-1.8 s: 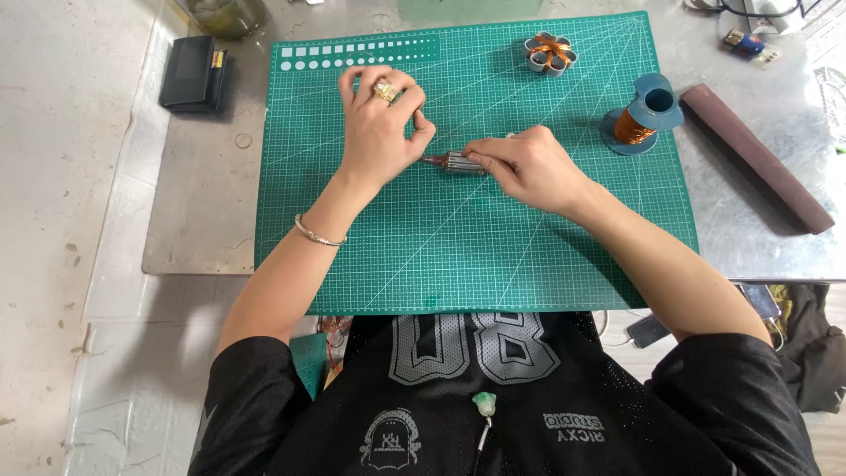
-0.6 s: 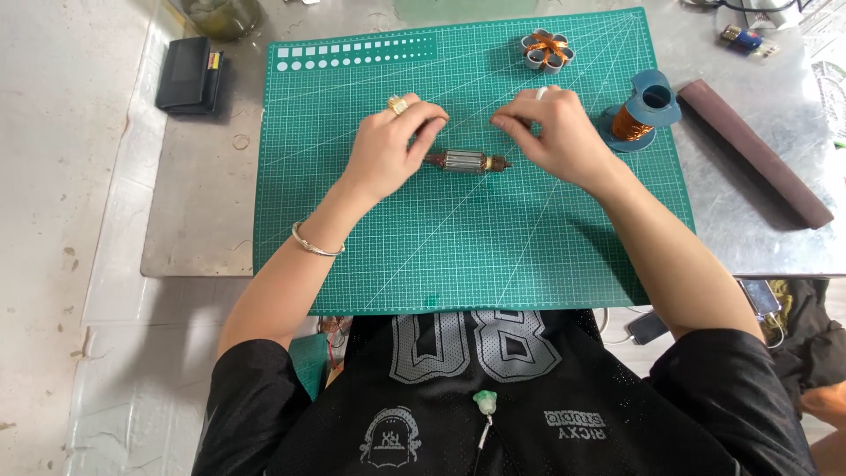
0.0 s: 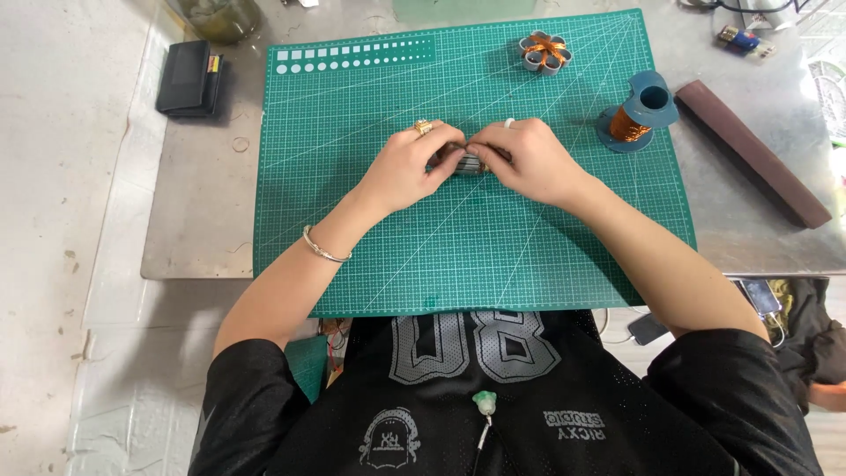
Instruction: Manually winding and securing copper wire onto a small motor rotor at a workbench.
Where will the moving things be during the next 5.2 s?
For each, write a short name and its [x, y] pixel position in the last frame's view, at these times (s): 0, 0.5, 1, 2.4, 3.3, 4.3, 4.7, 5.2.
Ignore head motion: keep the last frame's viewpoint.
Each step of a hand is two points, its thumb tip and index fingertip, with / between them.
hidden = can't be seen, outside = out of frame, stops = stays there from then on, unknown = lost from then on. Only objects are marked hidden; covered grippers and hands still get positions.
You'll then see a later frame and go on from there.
thin copper wire strand: [467, 145] [457, 156] [457, 157] [444, 119] [431, 108] [456, 60] [475, 44] [476, 83]
left hand: [459, 150]/[465, 146] [457, 159]/[451, 158] [451, 162]/[448, 162] [389, 95]/[386, 97] [350, 74]/[345, 78] [305, 63]/[300, 69] [292, 61]/[286, 67] [254, 51]/[254, 61]
right hand: [472, 146]/[468, 152] [465, 157]/[463, 167] [463, 161]/[462, 172] [492, 132]/[484, 132] [502, 126]/[497, 126] [604, 35]/[598, 49] outside/[654, 39] outside/[795, 12]

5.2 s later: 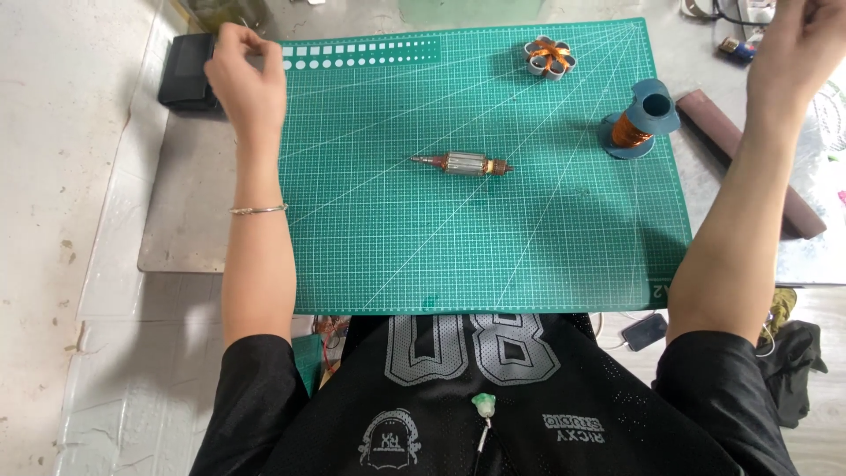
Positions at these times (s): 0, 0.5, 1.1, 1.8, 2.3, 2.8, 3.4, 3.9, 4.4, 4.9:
thin copper wire strand: [484, 81] [484, 122] [475, 136] [474, 125] [477, 144] [476, 137] [473, 139] [476, 131] [474, 138] [476, 141]
left hand: [262, 42]/[262, 51] [477, 144]/[481, 114] [464, 132]/[465, 131] [448, 124]/[448, 123] [469, 149]/[473, 147] [458, 135]/[462, 136] [458, 139]/[460, 140] [450, 133]/[454, 134] [454, 140]/[460, 139] [466, 150]/[475, 143]
right hand: outside/[800, 22] [497, 125]/[488, 131] [490, 130]/[483, 140] [501, 118]/[497, 131] [481, 143]/[477, 154] [492, 127]/[490, 141] [489, 133]/[487, 145] [499, 125]/[496, 135] [489, 138]/[488, 147] [480, 147]/[483, 157]

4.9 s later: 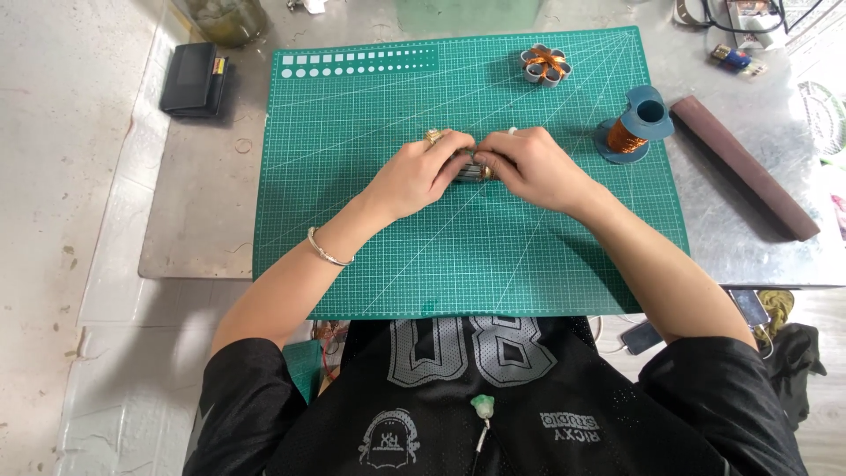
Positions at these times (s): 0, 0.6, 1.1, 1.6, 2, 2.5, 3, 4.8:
thin copper wire strand: [475, 149] [470, 155] [471, 160] [466, 168] [461, 139] [453, 90] [490, 38] [526, 148]
left hand: [464, 158]/[474, 152] [465, 158]/[468, 153] [466, 167]/[465, 161] [467, 166]/[453, 166] [420, 119]/[414, 123] [336, 70]/[329, 80] [276, 52]/[276, 63] [457, 140]/[457, 153]
right hand: [478, 155]/[481, 165] [474, 155]/[474, 162] [476, 163]/[477, 174] [473, 170]/[480, 185] [500, 147]/[499, 158] [561, 99]/[560, 111] [717, 3]/[685, 13] unknown

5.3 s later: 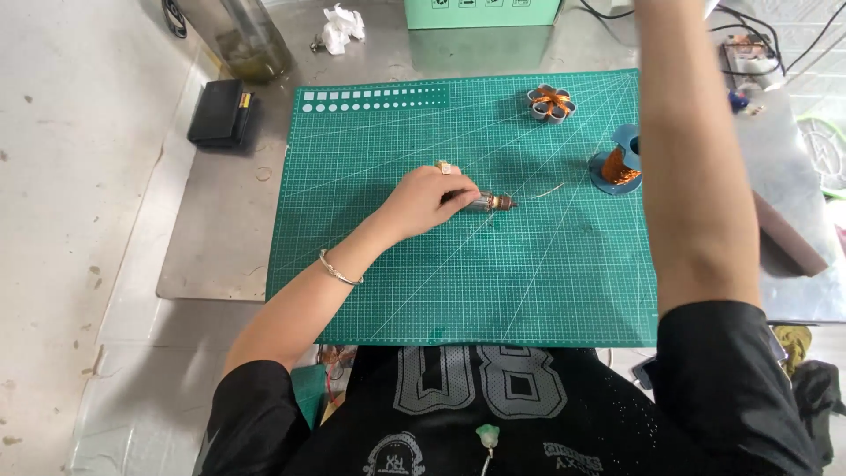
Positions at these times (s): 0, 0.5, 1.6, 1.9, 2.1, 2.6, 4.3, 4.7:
small motor rotor: [476, 201] [466, 199] [472, 182] [473, 179] [476, 176] [475, 170] [467, 156] [444, 181]
mint green cardboard box: [481, 12] hidden outside outside outside outside [503, 5] hidden
left hand: [474, 194]/[475, 201] [470, 204]/[470, 210] [479, 206]/[477, 214] [481, 207]/[483, 211] [482, 207]/[482, 211] [482, 206]/[483, 210] [480, 219]/[490, 204] [470, 235]/[470, 224]

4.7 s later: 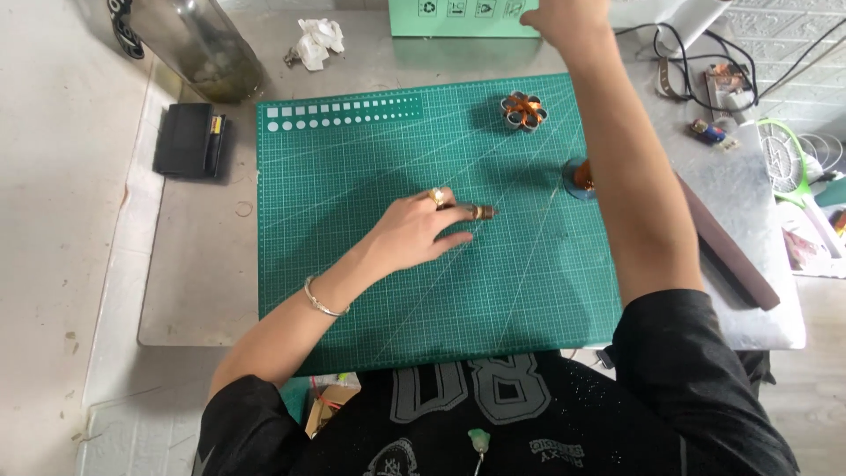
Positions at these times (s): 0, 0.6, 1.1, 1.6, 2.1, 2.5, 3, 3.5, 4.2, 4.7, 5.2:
small motor rotor: [459, 213] [461, 273] [515, 282] [515, 282] [515, 282] [515, 282] [515, 282] [515, 282] [515, 282] [555, 231] [547, 237]
metal work table: [457, 165] [457, 165] [457, 165] [482, 194] [482, 199] [482, 201] [483, 205] [493, 231] stops
left hand: [473, 236]/[470, 220] [443, 256]/[444, 220] [296, 324]/[294, 296] [268, 345]/[270, 301] [272, 337]/[266, 297] [266, 338]/[264, 295] [265, 336]/[263, 298] [293, 300]/[278, 276] [461, 84]/[465, 37] [513, 119]/[497, 68] [496, 120]/[497, 111]

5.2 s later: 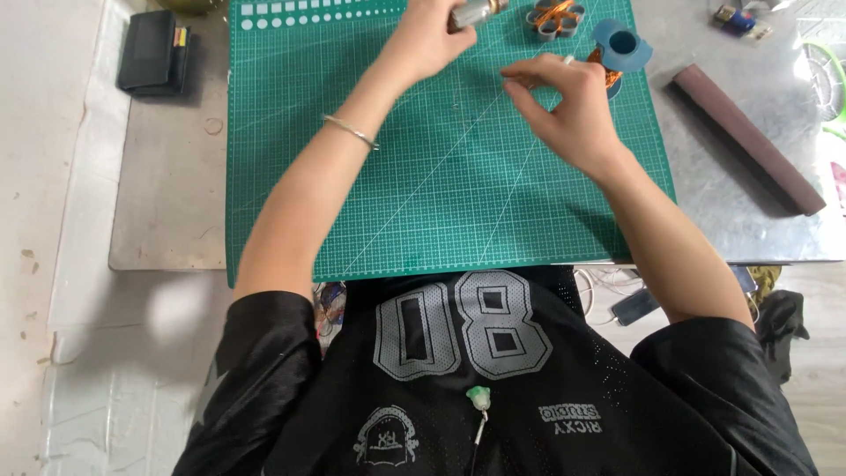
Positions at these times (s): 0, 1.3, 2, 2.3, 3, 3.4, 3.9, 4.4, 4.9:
small motor rotor: [472, 11] [406, 64] [416, 92] [425, 108] [436, 119] [423, 102] [423, 102] [420, 79] [425, 100]
thin copper wire strand: [500, 82] [493, 118] [488, 132] [485, 131] [483, 109] [489, 105] [497, 84] [495, 91] [460, 125]
left hand: [470, 35]/[471, 24] [438, 63]/[409, 89] [435, 102]/[436, 61] [443, 118]/[449, 82] [467, 129]/[472, 112] [492, 151]/[487, 146] [403, 59]/[412, 72] [423, 96]/[419, 76] [402, 58]/[401, 98]
right hand: [507, 85]/[501, 75] [509, 107]/[506, 120] [504, 135]/[497, 133] [495, 137]/[487, 128] [497, 109]/[495, 113] [509, 79]/[529, 119] [539, 56]/[530, 78] [518, 79]/[554, 114] [511, 132]/[515, 128]

